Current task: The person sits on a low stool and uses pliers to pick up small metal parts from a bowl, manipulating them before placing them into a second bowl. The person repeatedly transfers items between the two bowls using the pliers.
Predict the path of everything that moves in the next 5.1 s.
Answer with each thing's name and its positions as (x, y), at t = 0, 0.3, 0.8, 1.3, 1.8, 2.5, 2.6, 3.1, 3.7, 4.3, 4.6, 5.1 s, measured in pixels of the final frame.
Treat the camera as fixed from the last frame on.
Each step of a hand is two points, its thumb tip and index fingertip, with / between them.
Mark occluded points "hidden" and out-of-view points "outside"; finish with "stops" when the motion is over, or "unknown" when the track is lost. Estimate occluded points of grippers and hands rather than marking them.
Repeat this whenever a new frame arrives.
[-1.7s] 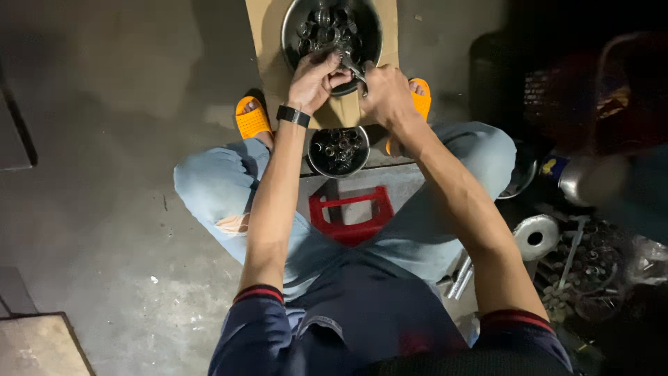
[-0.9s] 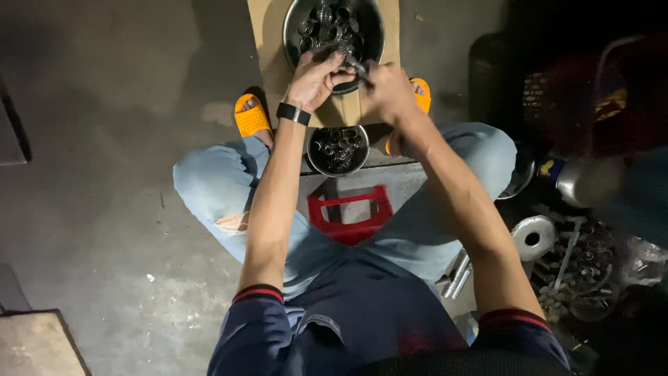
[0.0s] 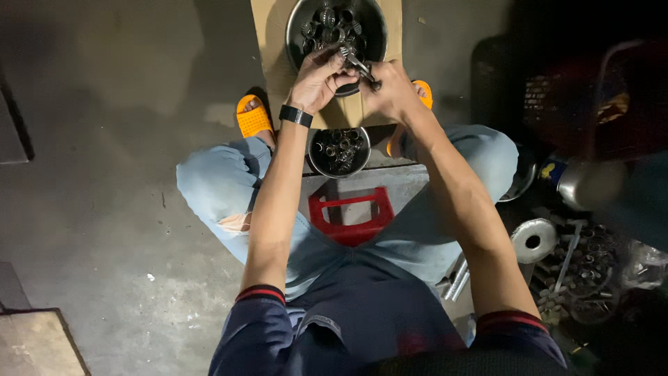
right hand: (363, 84)/(371, 93) (364, 83)/(368, 94) (359, 87)/(370, 96) (367, 85)/(371, 93) (362, 83)/(375, 91) (358, 87)/(372, 98) (362, 83)/(375, 93) (363, 84)/(377, 92) (363, 84)/(375, 91) (376, 92)/(381, 101) (368, 85)/(379, 90) (358, 83)/(379, 93)

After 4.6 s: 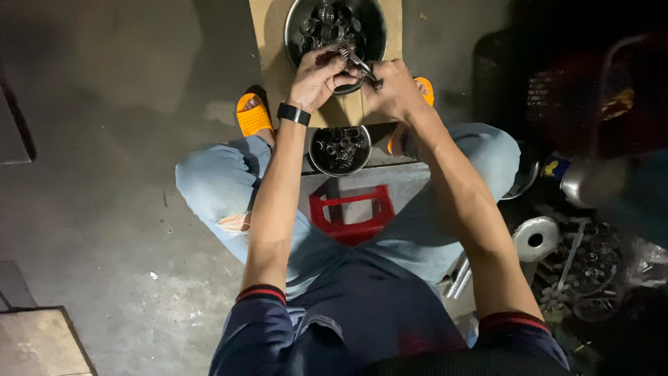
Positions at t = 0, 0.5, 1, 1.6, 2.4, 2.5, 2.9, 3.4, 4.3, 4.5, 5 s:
metal pliers: (365, 70) (365, 73) (367, 73) (364, 71) (363, 71) (364, 71) (363, 71) (362, 72) (366, 67) (398, 50) (429, 37)
small slotted metal bearing ring: (345, 54) (345, 57) (347, 56) (345, 54) (345, 57) (344, 57) (344, 56) (343, 57) (347, 53) (331, 47) (334, 58)
left hand: (344, 63)/(351, 47) (341, 64)/(347, 50) (346, 65)/(351, 50) (344, 61)/(348, 51) (343, 62)/(350, 49) (343, 61)/(350, 47) (344, 62)/(349, 53) (345, 61)/(348, 54) (348, 57)/(351, 47) (336, 50)/(329, 39) (318, 51)/(322, 52)
right hand: (366, 83)/(378, 89) (356, 81)/(378, 91) (365, 83)/(382, 91) (372, 82)/(373, 91) (366, 84)/(379, 91) (363, 83)/(376, 89) (367, 82)/(373, 81) (370, 85)/(379, 82) (375, 80)/(384, 85) (404, 71)/(403, 76) (421, 50)/(443, 67)

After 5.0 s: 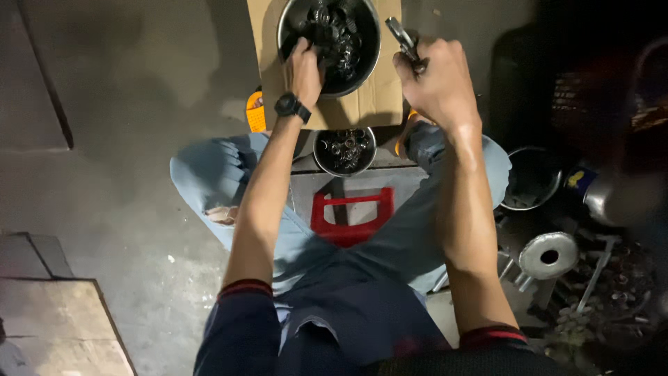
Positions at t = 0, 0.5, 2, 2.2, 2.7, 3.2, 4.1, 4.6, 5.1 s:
metal pliers: (405, 44) (411, 42) (409, 71) (415, 58) (420, 39) (370, 58) (342, 83) (343, 93) (340, 92)
small slotted metal bearing ring: (321, 63) (316, 80) (343, 160) hidden hidden hidden hidden hidden hidden
small slotted metal bearing ring: hidden hidden hidden hidden hidden (320, 64) (321, 73) (321, 79) (324, 79)
left hand: (309, 56)/(314, 57) (307, 76)/(325, 75) (350, 169)/(352, 166) (360, 133)/(361, 129) (332, 28)/(343, 4) (321, 59)/(321, 54) (314, 77)/(321, 61) (316, 79)/(328, 71) (317, 79)/(328, 72)
right hand: (398, 58)/(421, 76) (401, 60)/(415, 76) (391, 70)/(391, 54) (397, 60)/(428, 73) (410, 51)/(427, 70) (372, 73)/(384, 84) (345, 95)/(352, 96) (344, 104)/(350, 111) (338, 102)/(351, 112)

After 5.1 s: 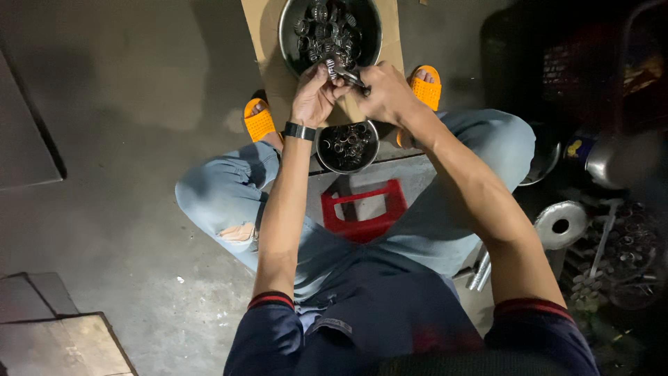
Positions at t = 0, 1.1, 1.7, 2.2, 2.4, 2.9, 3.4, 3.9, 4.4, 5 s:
right hand: (351, 90)/(365, 99) (351, 87)/(362, 95) (351, 83)/(365, 93) (352, 85)/(365, 92) (359, 85)/(368, 93) (354, 85)/(362, 94) (351, 89)/(352, 88) (345, 96)/(355, 96) (351, 88)/(360, 94) (352, 86)/(361, 89)

